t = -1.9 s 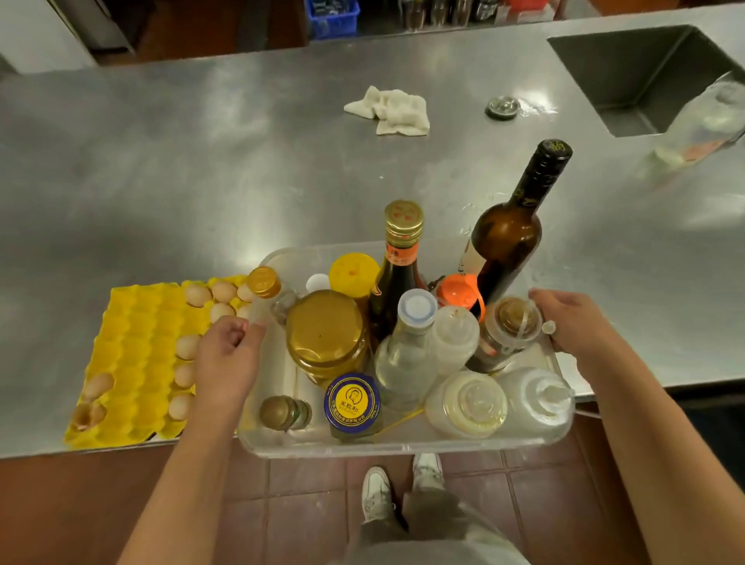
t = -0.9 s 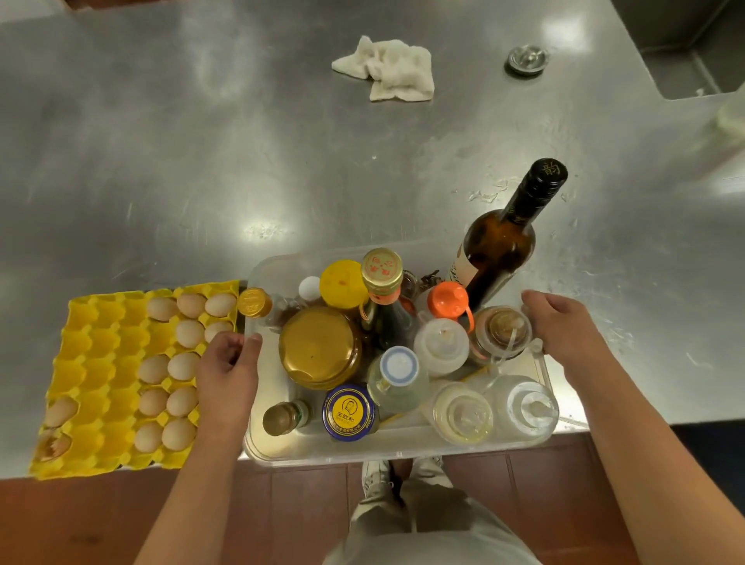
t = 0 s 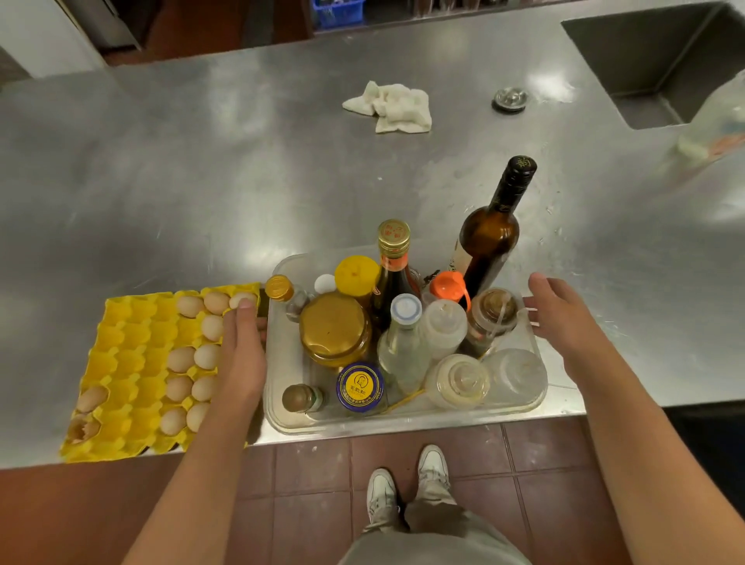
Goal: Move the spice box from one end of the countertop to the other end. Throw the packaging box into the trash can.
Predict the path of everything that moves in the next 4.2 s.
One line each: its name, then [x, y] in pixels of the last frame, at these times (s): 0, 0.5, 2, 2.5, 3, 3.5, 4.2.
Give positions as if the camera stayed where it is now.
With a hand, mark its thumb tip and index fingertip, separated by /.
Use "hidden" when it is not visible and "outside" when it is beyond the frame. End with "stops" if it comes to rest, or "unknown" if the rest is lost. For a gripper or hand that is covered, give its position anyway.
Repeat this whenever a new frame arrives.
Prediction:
left hand: [242, 299]/[260, 304] [178, 264]/[221, 241] unknown
right hand: [531, 268]/[529, 275] [567, 254]/[544, 242] unknown

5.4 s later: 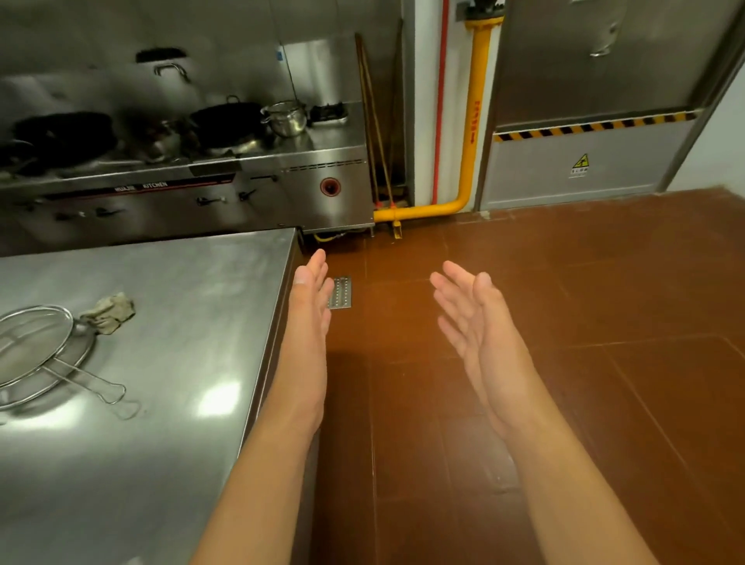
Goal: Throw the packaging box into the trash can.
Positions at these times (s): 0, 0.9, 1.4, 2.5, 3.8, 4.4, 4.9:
left hand: [307, 270]/[323, 244] [340, 128]/[344, 135] [315, 104]/[317, 111] [260, 82]/[253, 94] [125, 98]/[120, 106] [56, 110]/[47, 124] [1, 113]/outside
right hand: [482, 279]/[443, 258] [407, 129]/[399, 139] [369, 98]/[358, 105] [288, 75]/[279, 83] [146, 99]/[135, 108] [84, 104]/[73, 116] [27, 114]/[16, 120]

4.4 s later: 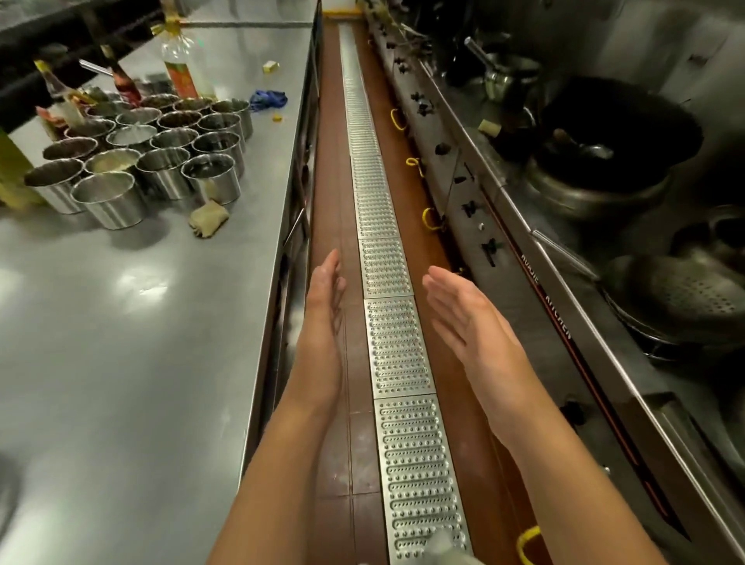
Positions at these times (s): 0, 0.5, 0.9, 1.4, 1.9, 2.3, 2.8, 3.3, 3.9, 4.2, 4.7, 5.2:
left hand: [324, 268]/[340, 241] [352, 135]/[352, 136] [306, 100]/[306, 106] [347, 59]/[347, 70] [347, 28]/[345, 37] [330, 13]/[333, 23] [347, 3]/[347, 13] outside/[321, 3] outside outside outside outside
right hand: [462, 284]/[426, 263] [431, 148]/[408, 146] [376, 102]/[357, 110] [397, 68]/[384, 73] [390, 36]/[376, 44] [370, 13]/[360, 17] [379, 9]/[372, 11] outside/[344, 5] outside outside outside outside

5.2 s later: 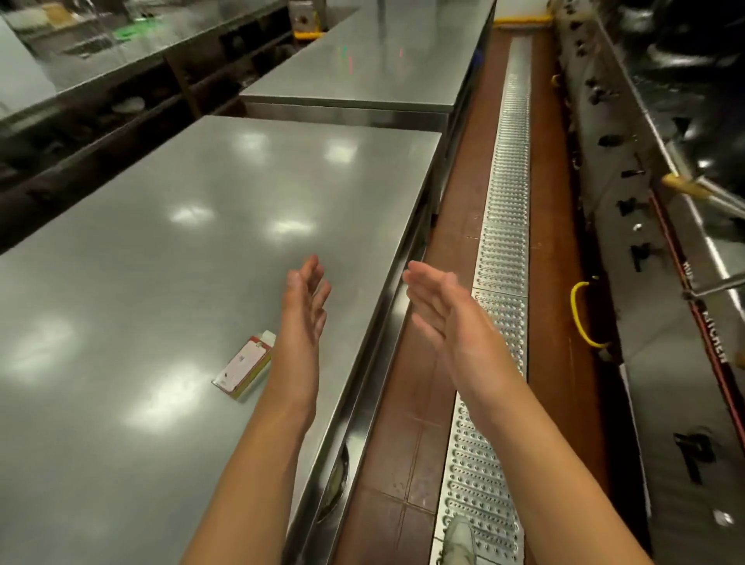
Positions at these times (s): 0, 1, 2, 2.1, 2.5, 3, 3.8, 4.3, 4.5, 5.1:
left hand: [295, 273]/[318, 249] [85, 236]/[108, 229] [68, 320]/[71, 334] [91, 320]/[91, 330] [73, 316]/[79, 322] [92, 324]/[99, 328] [157, 365]/[170, 373] [171, 379]/[181, 381] [173, 378]/[183, 386] [170, 388]/[181, 391]
right hand: [444, 271]/[406, 259] [200, 189]/[173, 200] [126, 250]/[104, 268] [145, 253]/[126, 272] [133, 241]/[117, 263] [150, 255]/[133, 279] [205, 310]/[200, 320] [248, 355]/[231, 340] [254, 362]/[236, 341] [258, 361]/[243, 343]

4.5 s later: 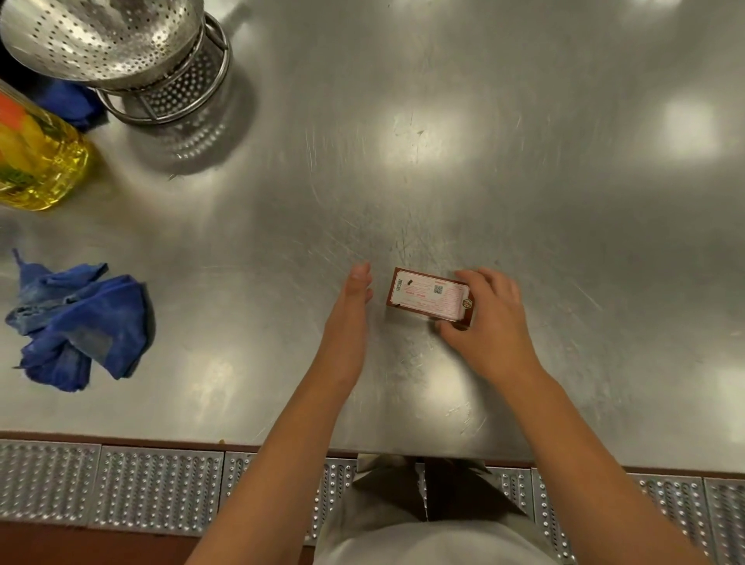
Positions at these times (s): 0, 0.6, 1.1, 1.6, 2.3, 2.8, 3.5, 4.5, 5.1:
small red and yellow packaging box: [430, 296] [430, 295] [406, 274] [264, 222] outside outside outside outside outside
left hand: [357, 267]/[367, 258] [345, 269]/[360, 260] [308, 261]/[331, 248] [55, 249]/[147, 205] unknown
right hand: [435, 322]/[456, 274] [440, 320]/[459, 280] [417, 307]/[433, 263] [273, 260]/[302, 235] outside outside outside outside outside

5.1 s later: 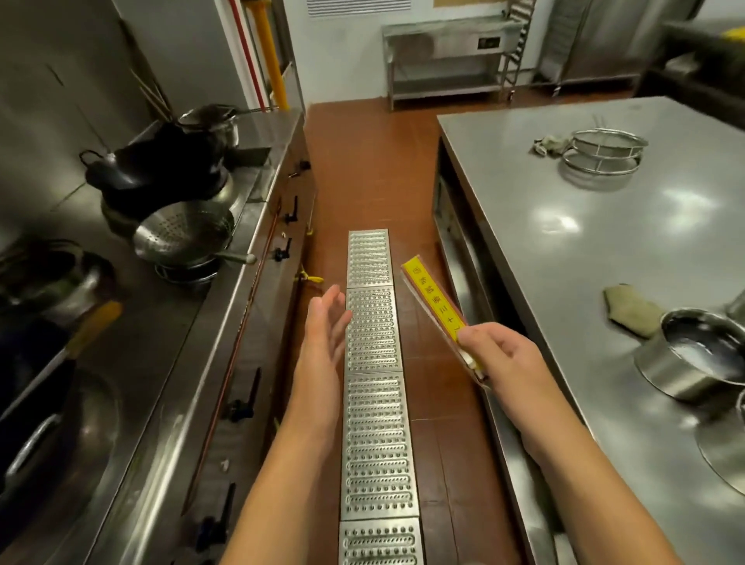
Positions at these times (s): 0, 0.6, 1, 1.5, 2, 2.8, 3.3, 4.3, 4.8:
small red and yellow packaging box: [443, 315] [442, 168] [414, 140] [415, 107] [418, 78] [397, 57] [390, 41] [401, 15] [411, 17]
left hand: [321, 294]/[344, 280] [369, 153]/[374, 157] [354, 116]/[360, 126] [378, 77]/[384, 92] [382, 55]/[381, 69] [363, 37]/[366, 47] [361, 25]/[362, 32] [380, 5]/[381, 11] [388, 3]/[391, 11]
right hand: [460, 331]/[447, 344] [457, 170]/[441, 187] [420, 147]/[416, 152] [419, 109]/[415, 118] [420, 79]/[418, 89] [401, 55]/[397, 67] [393, 41]/[391, 49] [405, 14]/[402, 20] [413, 17]/[411, 23]

